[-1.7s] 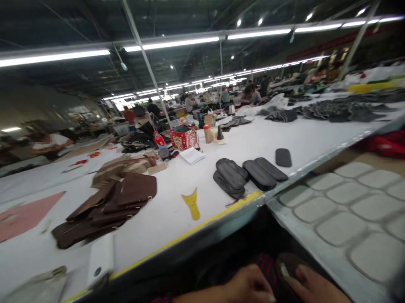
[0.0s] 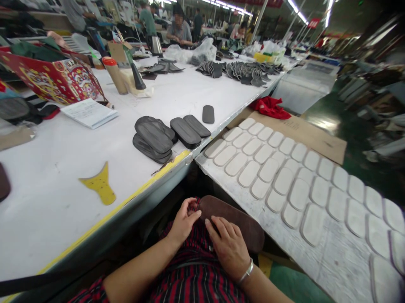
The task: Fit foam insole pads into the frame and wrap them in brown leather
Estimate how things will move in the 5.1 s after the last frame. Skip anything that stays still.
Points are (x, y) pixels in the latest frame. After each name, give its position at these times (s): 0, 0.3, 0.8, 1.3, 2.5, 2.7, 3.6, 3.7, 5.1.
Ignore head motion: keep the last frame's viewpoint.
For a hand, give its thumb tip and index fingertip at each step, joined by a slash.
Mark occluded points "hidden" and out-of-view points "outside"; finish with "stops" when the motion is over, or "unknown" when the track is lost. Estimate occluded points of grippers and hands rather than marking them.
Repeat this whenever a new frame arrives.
brown leather bag with oval base: (232, 221) (233, 223) (232, 223) (232, 224) (232, 222) (231, 222) (223, 222) (225, 223) (230, 221)
left hand: (200, 209)/(198, 200) (200, 207)/(203, 200) (202, 207)/(205, 200) (203, 207)/(204, 202) (194, 202)/(202, 199) (209, 221)/(203, 199) (204, 214)/(203, 200) (201, 210)/(204, 201) unknown
right hand: (213, 236)/(206, 221) (210, 237)/(204, 221) (206, 236)/(203, 218) (207, 237)/(204, 220) (232, 253)/(229, 231) (237, 250)/(232, 234) (207, 199)/(208, 202) (210, 198)/(207, 202) (242, 242)/(248, 218)

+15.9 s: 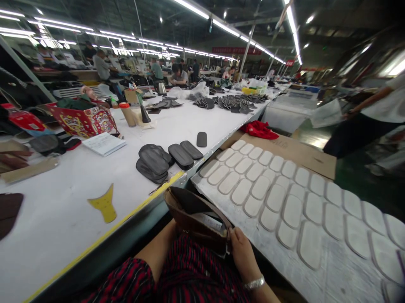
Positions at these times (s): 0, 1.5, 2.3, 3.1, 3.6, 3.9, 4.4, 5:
open brown leather sleeve with buckle: (197, 226) (210, 252) (220, 259) (212, 260) (210, 260) (210, 261) (211, 260) (210, 254)
oval plastic frame with metal hinge: (210, 223) (211, 232) (223, 241) (215, 241) (215, 241) (215, 242) (216, 242) (212, 237)
right hand: (231, 229)/(234, 242) (246, 222)/(242, 242) (245, 247)/(244, 247) (244, 243)/(242, 245) (250, 254)/(253, 269) (253, 262)/(250, 271) (252, 255)/(249, 272) (260, 253)/(250, 264)

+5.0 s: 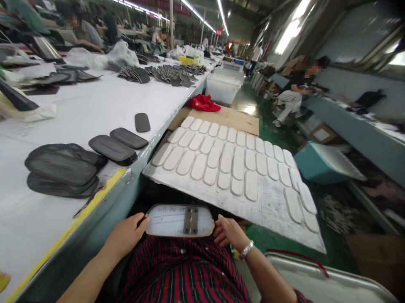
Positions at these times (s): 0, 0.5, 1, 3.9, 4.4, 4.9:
open brown leather sleeve with buckle: (180, 237) (181, 237) (183, 237) (162, 215) stops
oval plastic frame with metal hinge: (180, 221) (179, 220) (181, 220) (173, 216) stops
white oval foam pad: (251, 186) (251, 186) (251, 186) (251, 184) (268, 185) (202, 225)
right hand: (218, 214)/(212, 227) (215, 215)/(213, 229) (213, 218)/(213, 230) (251, 169)/(253, 169) (273, 173)/(272, 173) (239, 208)/(226, 199)

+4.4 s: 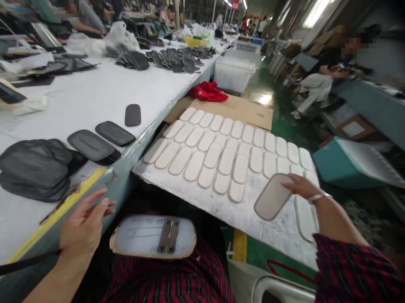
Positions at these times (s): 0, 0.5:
white oval foam pad: (273, 197) outside
left hand: (109, 199)/(103, 190) (115, 295)/(136, 257)
right hand: (283, 183)/(281, 182) (213, 253)/(202, 229)

